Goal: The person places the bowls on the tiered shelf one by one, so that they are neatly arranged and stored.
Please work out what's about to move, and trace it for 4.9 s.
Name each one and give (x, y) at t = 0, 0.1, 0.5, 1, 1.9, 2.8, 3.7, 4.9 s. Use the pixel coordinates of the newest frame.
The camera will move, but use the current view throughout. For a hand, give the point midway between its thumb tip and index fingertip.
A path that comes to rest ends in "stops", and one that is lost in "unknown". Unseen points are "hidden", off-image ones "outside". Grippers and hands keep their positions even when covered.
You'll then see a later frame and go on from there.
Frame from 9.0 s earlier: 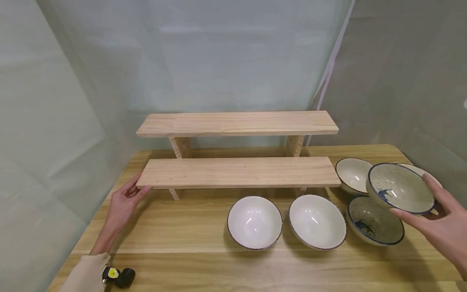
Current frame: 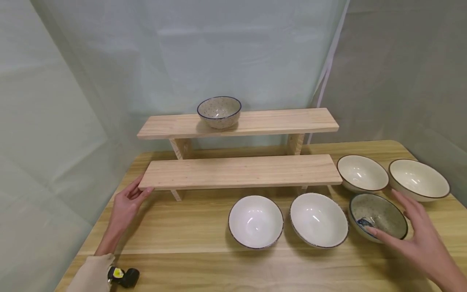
speckled gray bowl with blue rim: (377, 218) (377, 218) (377, 218) (378, 218) (378, 218) (378, 202) (343, 168) (306, 134)
right hand: (375, 211) (376, 213) (383, 218) (383, 220) (384, 219) (383, 205) (345, 170) (307, 134)

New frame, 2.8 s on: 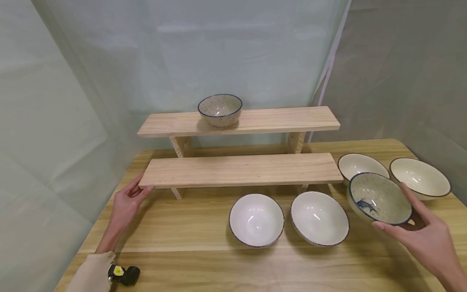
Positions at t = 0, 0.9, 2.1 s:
speckled gray bowl with blue rim: (379, 200) (344, 166) (307, 132)
right hand: (384, 203) (346, 169) (309, 132)

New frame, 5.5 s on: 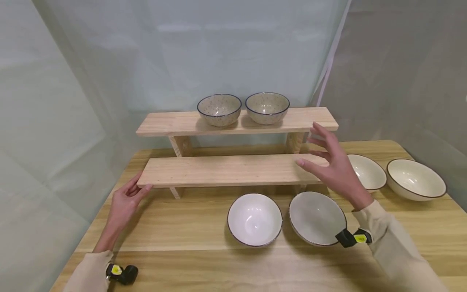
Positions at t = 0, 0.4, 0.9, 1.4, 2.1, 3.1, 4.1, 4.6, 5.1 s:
white bowl with dark rim: (317, 219) (317, 219) (317, 219) (317, 219) (317, 219) (318, 219) (324, 211) (325, 199) (328, 178)
right hand: (298, 141) (314, 170) (329, 198) (329, 216) (324, 223) (319, 223) (327, 216) (330, 204) (334, 183)

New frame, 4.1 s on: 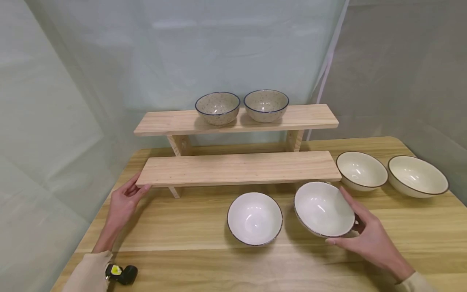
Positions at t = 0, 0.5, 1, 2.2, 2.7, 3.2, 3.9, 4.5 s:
white bowl with dark rim: (324, 210) (325, 198) (328, 176) (331, 134) (326, 123) (323, 111) (320, 103) (317, 103)
right hand: (327, 215) (330, 202) (334, 181) (336, 137) (331, 123) (328, 111) (325, 99) (321, 97)

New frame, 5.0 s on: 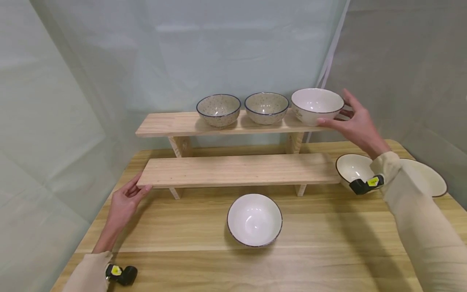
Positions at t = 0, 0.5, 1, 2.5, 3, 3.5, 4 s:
right hand: (326, 103) (342, 114) (337, 152) (271, 220) (258, 222) stops

